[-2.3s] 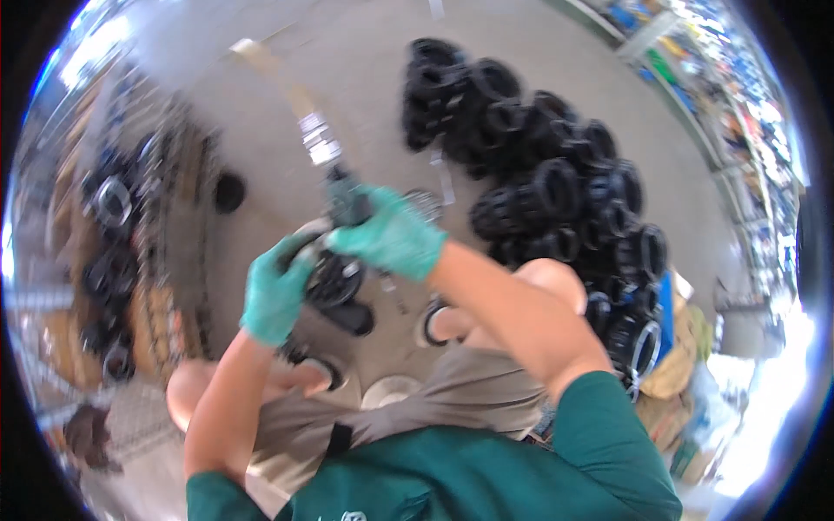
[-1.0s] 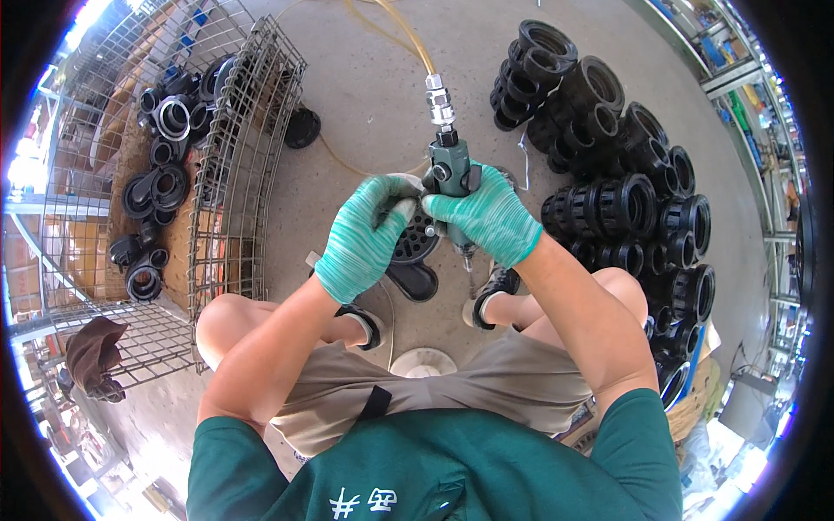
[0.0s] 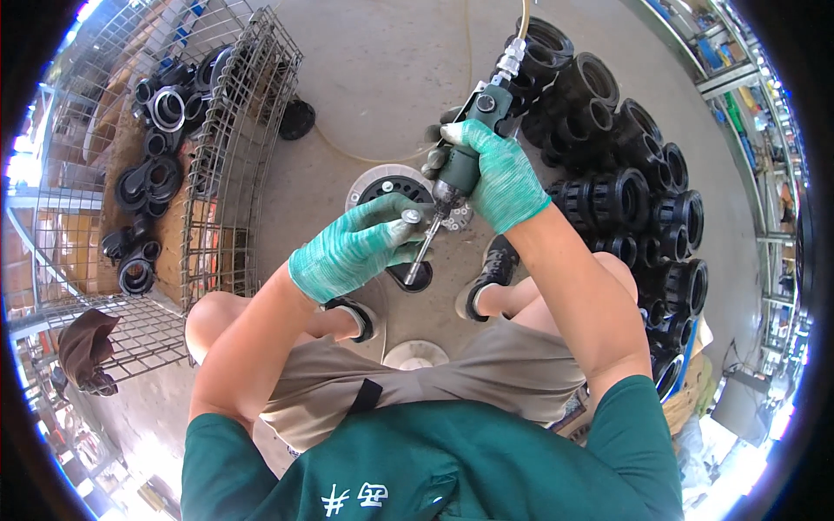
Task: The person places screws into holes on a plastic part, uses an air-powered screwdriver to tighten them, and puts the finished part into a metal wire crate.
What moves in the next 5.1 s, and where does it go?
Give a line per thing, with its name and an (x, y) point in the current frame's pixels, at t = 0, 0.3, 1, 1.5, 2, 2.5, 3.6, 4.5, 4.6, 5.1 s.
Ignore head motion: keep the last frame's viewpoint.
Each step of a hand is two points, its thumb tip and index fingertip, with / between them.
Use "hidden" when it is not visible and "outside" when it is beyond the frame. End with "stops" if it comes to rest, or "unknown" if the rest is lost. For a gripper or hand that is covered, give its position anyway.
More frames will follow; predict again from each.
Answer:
green air screwdriver: (469, 150) (450, 166) (457, 175) (460, 162) (454, 172) (459, 153) (492, 112) (459, 131) (440, 144) (419, 161)
silver screw with washer: (410, 216) (428, 226) (395, 232) (401, 239) (428, 257) (419, 234) (378, 207) (378, 217) (379, 224) (379, 229)
left hand: (400, 218)/(422, 204) (426, 230)/(440, 227) (386, 240)/(414, 243) (395, 245)/(408, 247) (426, 265)/(437, 267) (423, 240)/(431, 249) (374, 214)/(369, 206) (378, 224)/(374, 212) (377, 229)/(375, 217) (369, 235)/(372, 218)
right hand: (450, 128)/(448, 121) (434, 142)/(424, 134) (450, 168)/(435, 142) (433, 136)/(433, 131) (435, 147)/(429, 146) (441, 129)/(436, 117) (496, 69)/(476, 73) (440, 105)/(442, 96) (416, 131)/(416, 116) (389, 163)/(395, 137)

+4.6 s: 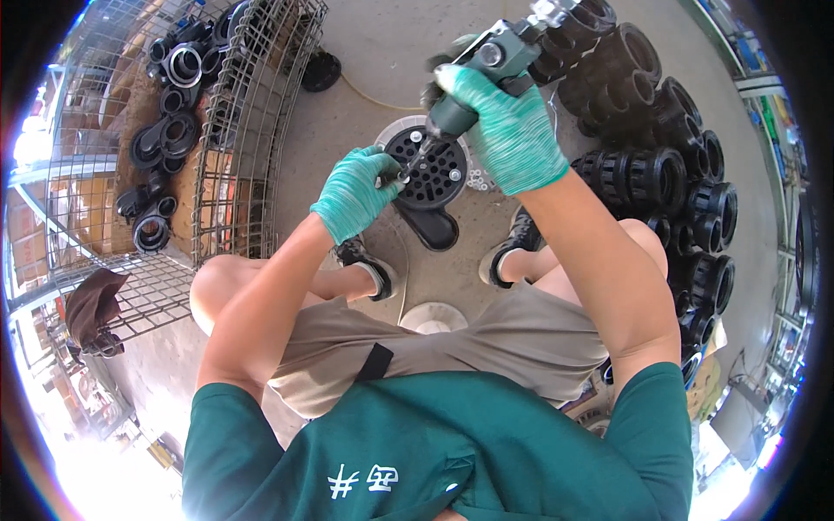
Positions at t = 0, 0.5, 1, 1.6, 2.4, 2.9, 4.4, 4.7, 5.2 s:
green air screwdriver: (472, 91) (448, 109) (432, 119) (407, 153) (400, 164) (394, 159) (425, 83) (423, 80) (426, 69)
black plastic housing with perforated cover: (427, 171) (427, 171) (427, 171) (427, 171) (427, 171) (427, 171) (404, 173) (410, 171) (413, 172)
left hand: (400, 183)/(398, 171) (391, 190)/(395, 172) (394, 188)/(397, 174) (408, 175)/(412, 143) (398, 154)/(409, 142) (424, 188)/(416, 144) (409, 185)/(409, 136) stops
right hand: (446, 75)/(446, 60) (415, 109)/(422, 83) (394, 134)/(397, 103) (372, 188)/(361, 152) (374, 201)/(363, 167) (371, 198)/(358, 168) (394, 103)/(389, 82) (389, 102)/(384, 83) (393, 95)/(385, 69)

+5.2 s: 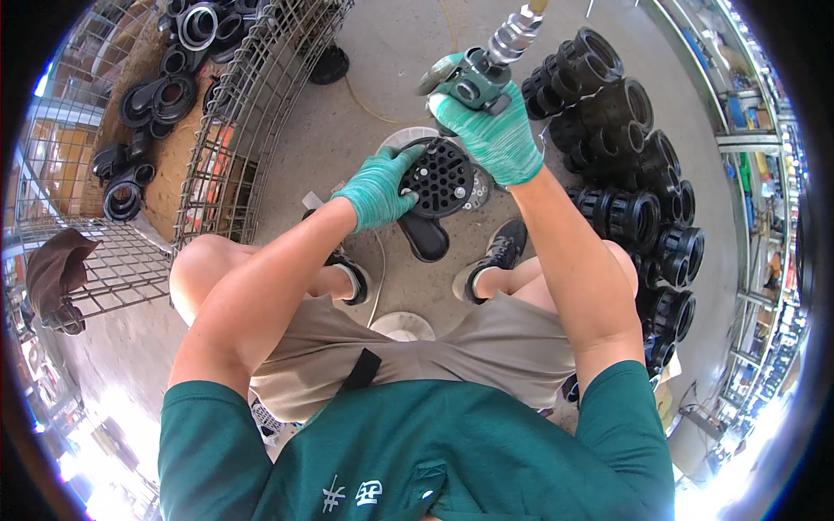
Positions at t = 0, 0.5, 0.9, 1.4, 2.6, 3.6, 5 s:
green air screwdriver: (474, 86) (532, 145) (518, 163) (508, 169) (575, 94) (607, 78) (532, 138)
black plastic housing with perforated cover: (435, 178) (438, 181) (442, 184) (442, 187) (504, 194) (485, 190) (467, 188)
left hand: (411, 193)/(423, 146) (410, 192)/(420, 143) (408, 194)/(419, 143) (408, 192)/(418, 143) (444, 187)/(443, 176) (412, 148)/(406, 136) (388, 190)/(381, 181)
right hand: (436, 101)/(436, 76) (487, 152)/(492, 122) (475, 174)/(478, 151) (469, 183)/(467, 158) (536, 95)/(541, 79) (570, 68)/(577, 51) (518, 120)/(518, 117)

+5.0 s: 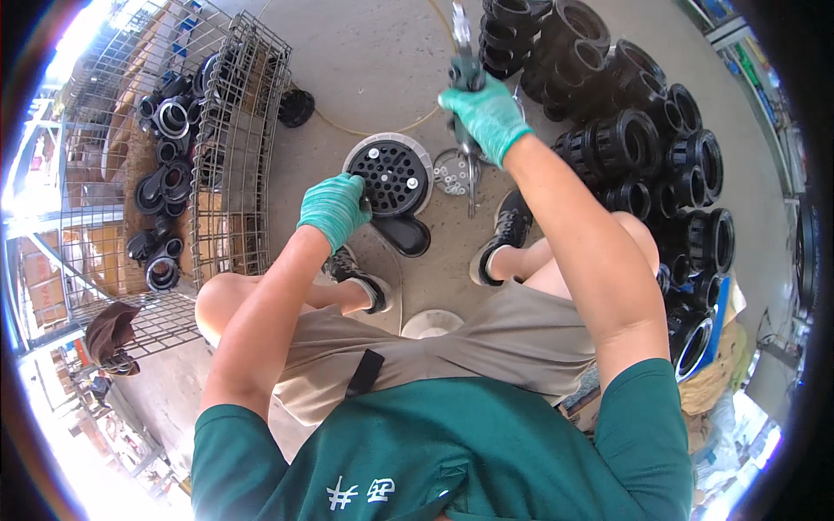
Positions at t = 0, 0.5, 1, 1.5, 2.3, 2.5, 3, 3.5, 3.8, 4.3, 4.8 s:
green air screwdriver: (467, 104) (456, 191) (449, 220) (445, 203) hidden hidden hidden hidden (442, 219) stops
black plastic housing with perforated cover: (390, 181) (400, 187) (401, 187) (408, 179) (376, 150) (465, 184) (626, 259) (743, 88) (710, 79) (692, 115) (691, 111)
left hand: (363, 202)/(356, 196) (375, 210)/(367, 196) (376, 211)/(369, 197) (417, 199)/(404, 128) (349, 255)/(318, 36) (370, 332)/(349, 29) (367, 128)/(368, 91) (384, 245)/(397, 193) (386, 245)/(398, 202) (389, 244)/(395, 200) (398, 237)/(403, 200)
right hand: (443, 94)/(448, 90) (445, 205)/(459, 190) (438, 222)/(442, 209) (433, 202)/(441, 195) (389, 199)/(406, 162) (446, 248)/(479, 188) (630, 298)/(640, 278) (739, 90)/(740, 90) (705, 66)/(714, 69) (689, 95)/(696, 99) (696, 59)/(709, 75)

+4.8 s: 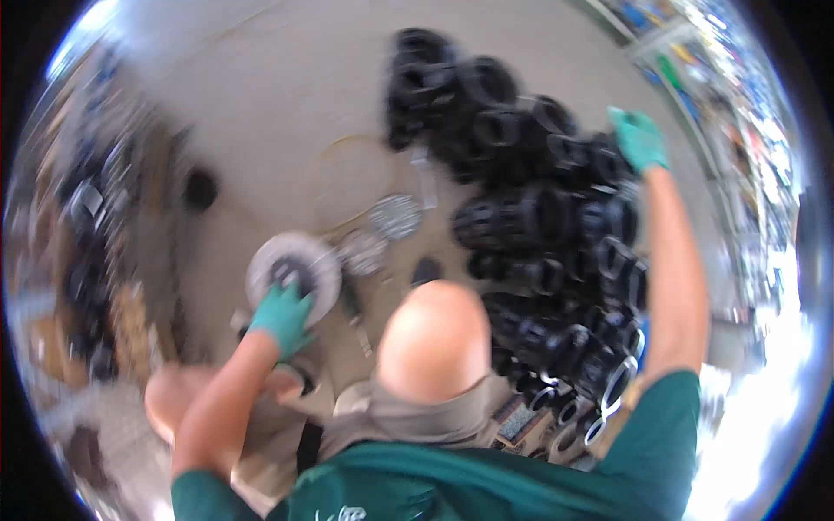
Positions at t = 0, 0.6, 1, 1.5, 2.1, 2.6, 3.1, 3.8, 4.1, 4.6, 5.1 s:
black plastic housing with spout: hidden (118, 290) (127, 269) (135, 252) (105, 269) (89, 279) (292, 299) (297, 294) (304, 290) (310, 341) (310, 341)
left hand: (312, 333)/(311, 296) (314, 333)/(308, 296) (98, 236)/(85, 212) (151, 259)/(150, 258) (96, 244)/(105, 269) (114, 317)/(75, 261) (259, 317)/(275, 294) (261, 309)/(287, 286) (273, 316)/(298, 284) (219, 235)/(213, 218) (211, 205)/(204, 198)
right hand: (613, 111)/(625, 121) (540, 333)/(543, 317) (504, 368)/(497, 366) (517, 375)/(514, 377) (523, 387)/(523, 391) (330, 249)/(319, 231) (308, 328)/(307, 329) (303, 331)/(307, 314) (309, 329)/(324, 312) (329, 329)/(342, 311) (376, 321)/(378, 295)

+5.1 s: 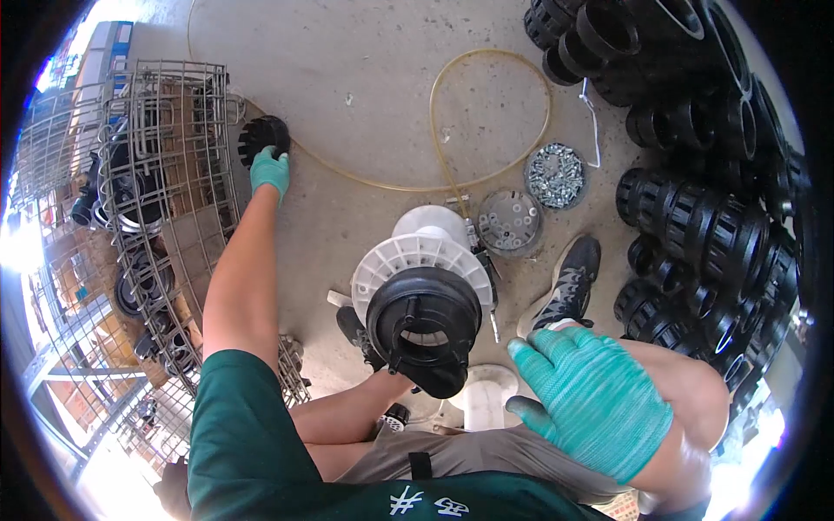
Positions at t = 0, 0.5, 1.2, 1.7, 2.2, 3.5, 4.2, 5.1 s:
round black perforated cover: (263, 139) (275, 205) (425, 370) (423, 355) (427, 335) (422, 347) stops
left hand: (285, 153)/(275, 145) (215, 212)/(247, 207) (406, 374)/(384, 299) (403, 360)/(377, 282) (397, 336)/(370, 273) (415, 361)/(374, 275) (391, 367)/(337, 294) (385, 388)/(377, 315)
right hand: (551, 406)/(559, 363) (475, 373)/(477, 304) (469, 327)/(474, 280) (469, 327)/(479, 289) (474, 319)/(489, 285) (482, 314)/(486, 287) (568, 236)/(562, 221) (553, 178)/(549, 163)

